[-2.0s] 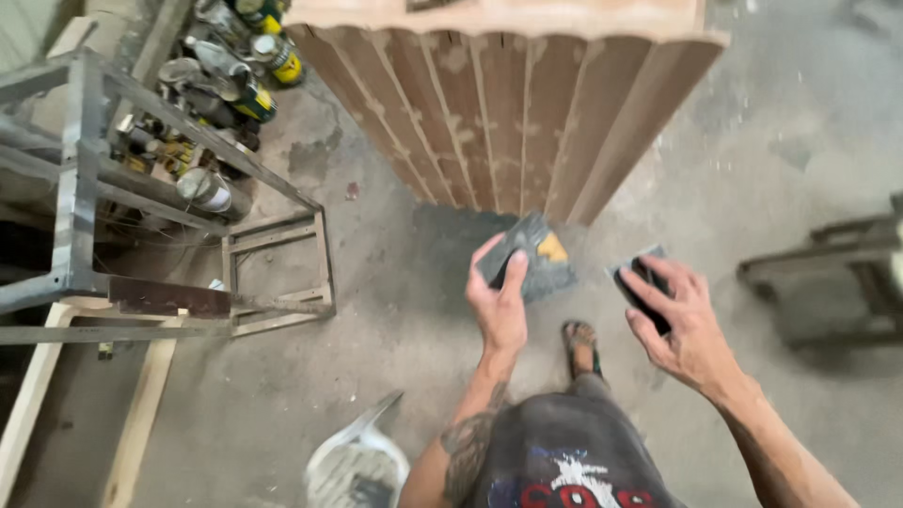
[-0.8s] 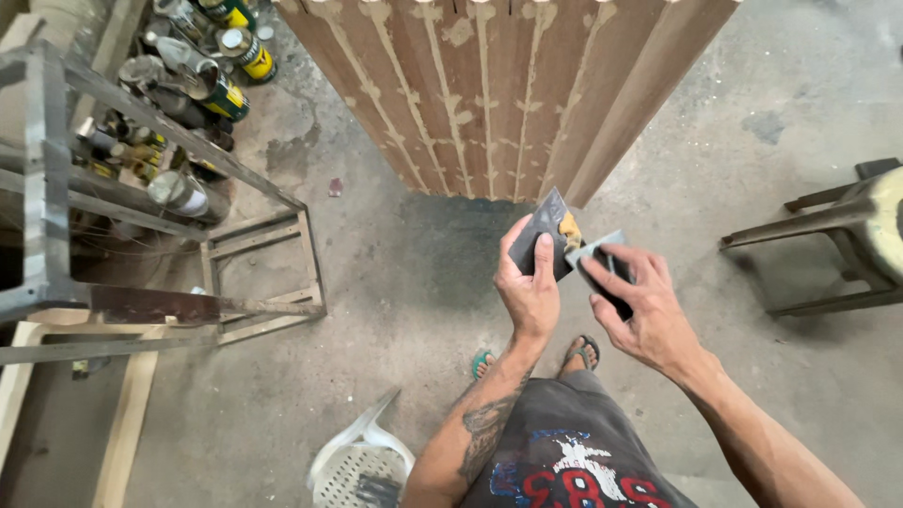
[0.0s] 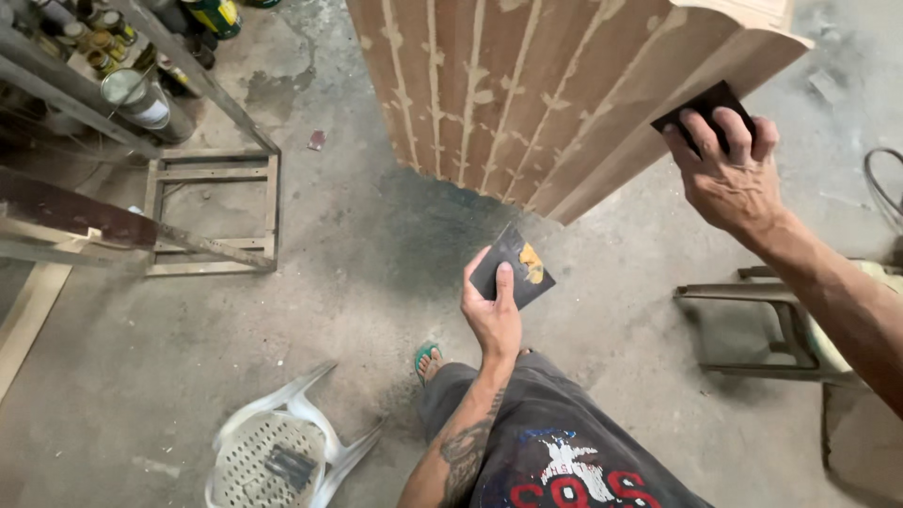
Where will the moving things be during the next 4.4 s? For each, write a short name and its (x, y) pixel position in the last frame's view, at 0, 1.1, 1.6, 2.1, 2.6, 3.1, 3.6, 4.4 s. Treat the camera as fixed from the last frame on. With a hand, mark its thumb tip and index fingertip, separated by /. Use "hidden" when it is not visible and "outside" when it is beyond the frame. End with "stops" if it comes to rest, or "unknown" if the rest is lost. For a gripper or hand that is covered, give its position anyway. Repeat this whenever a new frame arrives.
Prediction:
dark scraper with yellow putty: (512, 270) (510, 266) (511, 265) (515, 261) (513, 260) (523, 253) (556, 230) (549, 232)
plain dark scraper: (704, 121) (697, 113) (704, 106) (712, 104) (720, 95) (710, 117) (640, 243) (612, 256)
left hand: (501, 265)/(488, 251) (501, 263)/(489, 249) (502, 262)/(490, 248) (508, 257)/(496, 243) (506, 256)/(495, 242) (513, 248)/(500, 234) (547, 216)/(533, 196) (544, 228)/(531, 209)
right hand: (701, 143)/(668, 124) (699, 141)/(664, 119) (707, 132)/(671, 116) (701, 123)/(678, 111) (703, 115)/(679, 101) (686, 158)/(675, 132) (627, 277)/(616, 239) (595, 282)/(588, 243)

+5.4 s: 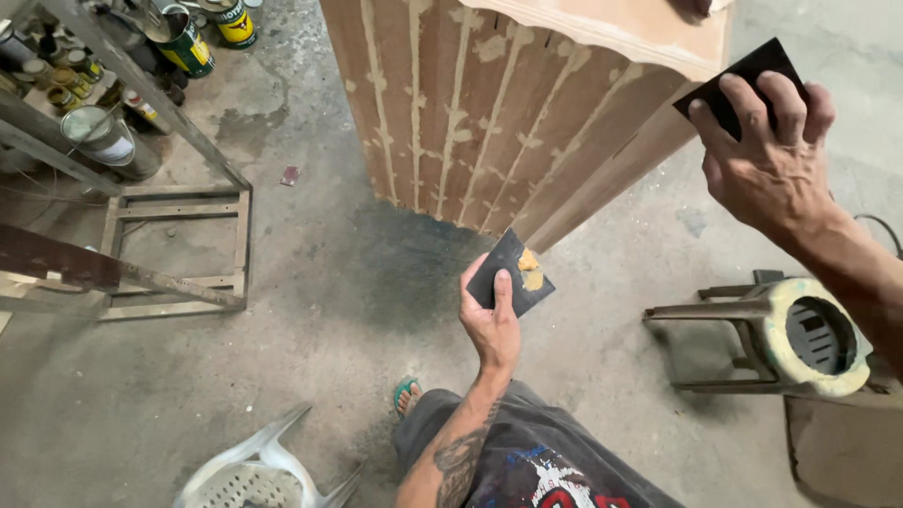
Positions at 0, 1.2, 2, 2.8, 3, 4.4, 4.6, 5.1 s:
dark scraper with yellow putty: (511, 275) (503, 271) (504, 268) (503, 270) (500, 268) stops
plain dark scraper: (742, 95) (714, 95) (736, 111) (739, 111) (703, 130) (681, 128) (686, 139) (677, 145)
left hand: (500, 274)/(487, 259) (494, 268)/(484, 254) (496, 265)/(484, 251) (495, 265)/(483, 251) (490, 266)/(480, 251) stops
right hand: (720, 134)/(698, 103) (702, 134)/(674, 105) (700, 139)/(681, 106) (699, 149)/(681, 92) (682, 160)/(656, 112) (671, 149)/(643, 136) (678, 158)/(645, 144) (662, 166)/(638, 136)

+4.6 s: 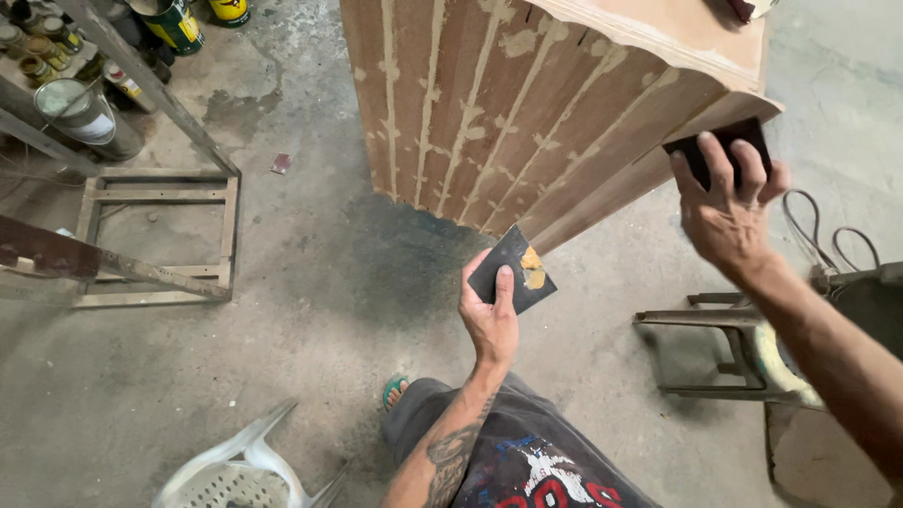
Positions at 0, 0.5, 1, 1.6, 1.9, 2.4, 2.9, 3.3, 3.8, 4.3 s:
dark scraper with yellow putty: (512, 272) (513, 274) (519, 259) (533, 267) (537, 273) (540, 278) (530, 272) stops
plain dark scraper: (717, 151) (707, 157) (619, 270) (610, 282) (599, 291) (715, 167) (703, 146) (700, 144) (686, 152) (684, 166)
left hand: (503, 269)/(490, 254) (504, 270)/(492, 254) (510, 257)/(497, 240) (524, 263)/(510, 244) (530, 265)/(519, 248) (531, 275)/(518, 257) (522, 267)/(510, 252) stops
right hand: (705, 170)/(674, 154) (689, 178)/(668, 145) (601, 301)/(593, 257) (594, 309)/(584, 272) (583, 324)/(574, 294) (693, 181)/(670, 167) (693, 162)/(666, 148) (690, 164)/(664, 149) (685, 175)/(653, 157) (683, 187)/(652, 168)

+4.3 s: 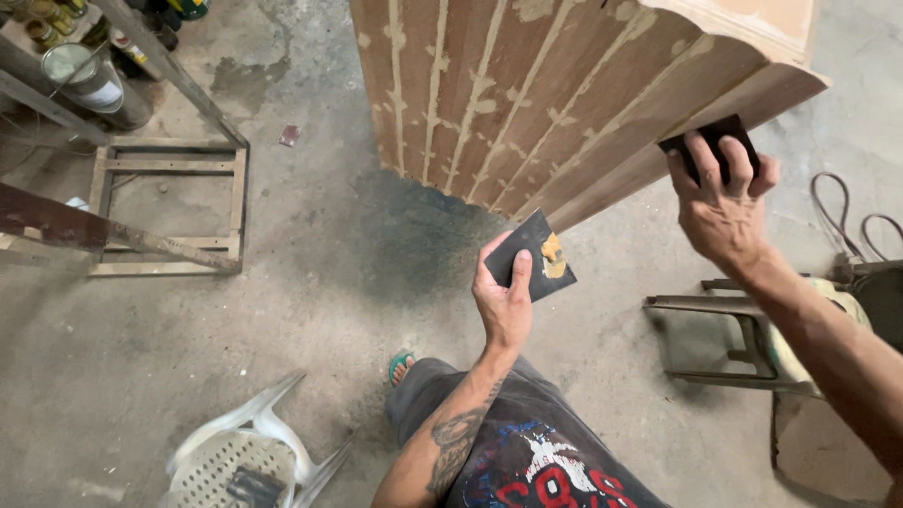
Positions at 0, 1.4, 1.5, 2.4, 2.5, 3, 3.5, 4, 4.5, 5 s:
dark scraper with yellow putty: (531, 257) (535, 254) (533, 249) (538, 258) (540, 259) (549, 262) (514, 252) (553, 260) (566, 247) (565, 265)
plain dark scraper: (708, 150) (709, 203) (660, 252) (624, 282) (616, 281) (611, 299) (626, 306) (599, 307) (599, 277) (605, 266)
left hand: (523, 253)/(509, 236) (528, 248)/(515, 231) (527, 242)/(514, 226) (533, 247)/(522, 226) (538, 248)/(527, 227) (546, 250)/(541, 229) (503, 241)/(503, 226) (554, 234)/(543, 198) (570, 236)/(552, 194) (572, 254)/(559, 215)
right hand: (705, 172)/(673, 150) (661, 232)/(673, 189) (634, 274)/(637, 231) (595, 313)/(594, 272) (588, 313)/(584, 275) (592, 333)/(581, 300) (615, 326)/(604, 290) (593, 316)/(588, 292) (591, 284)/(594, 268) (606, 274)/(609, 258)

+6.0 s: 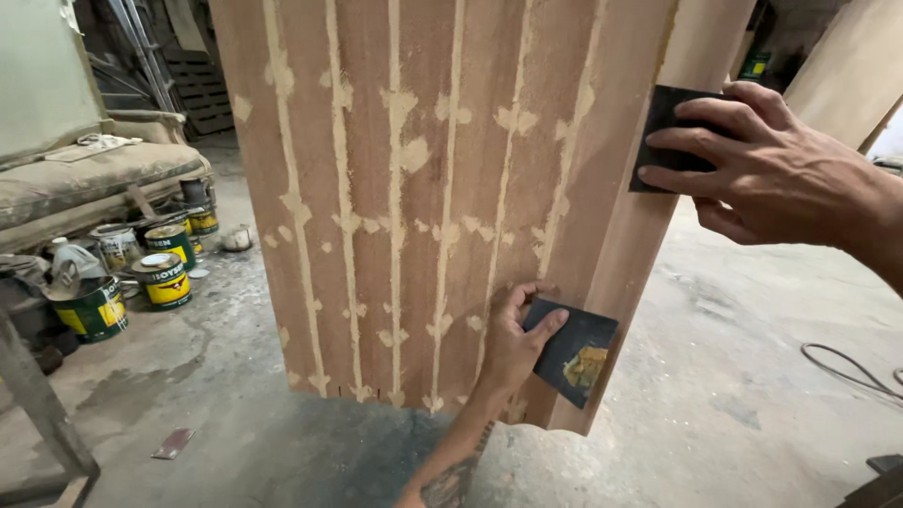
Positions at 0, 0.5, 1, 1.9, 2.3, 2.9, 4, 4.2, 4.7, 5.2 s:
plain dark scraper: (677, 141) (667, 142) (671, 137) (685, 119) (685, 107) (685, 86) (699, 60) (707, 62) stops
right hand: (694, 197)/(648, 176) (676, 202)/(634, 180) (684, 196)/(644, 169) (701, 171)/(657, 157) (701, 165)/(660, 148) (696, 139)/(660, 124) (708, 118)/(671, 96) (718, 122)/(678, 102) (682, 131)/(662, 96) (660, 120)/(671, 97)

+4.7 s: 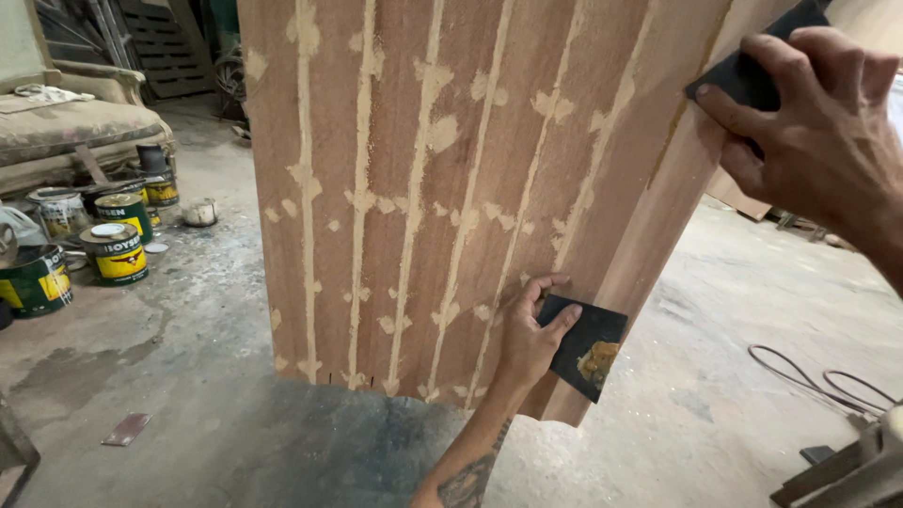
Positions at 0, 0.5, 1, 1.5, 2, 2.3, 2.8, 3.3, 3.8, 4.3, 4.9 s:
dark scraper with yellow putty: (581, 346) (581, 345) (581, 345) (582, 344) (582, 346) (586, 352) (563, 369) (605, 426) (583, 486) outside (528, 470)
plain dark scraper: (753, 71) (761, 70) (751, 79) (716, 159) (707, 209) (704, 300) (662, 397) (711, 432) (716, 467) (666, 496) (607, 494)
left hand: (578, 305)/(570, 281) (578, 304)/(568, 279) (579, 305)/(567, 280) (577, 304)/(567, 279) (578, 305)/(568, 280) (576, 313)/(557, 286) (550, 355)/(540, 350) (609, 409)/(568, 343) (581, 463)/(542, 410) (531, 501)/(510, 486) (523, 462)/(505, 446)
right hand: (721, 132)/(706, 95) (705, 119)/(717, 97) (698, 131)/(710, 102) (682, 201)/(670, 165) (683, 256)/(672, 209) (688, 338)/(669, 284) (655, 440)/(628, 385) (702, 458)/(686, 410) (710, 489)/(692, 449) outside/(640, 473) outside/(582, 490)

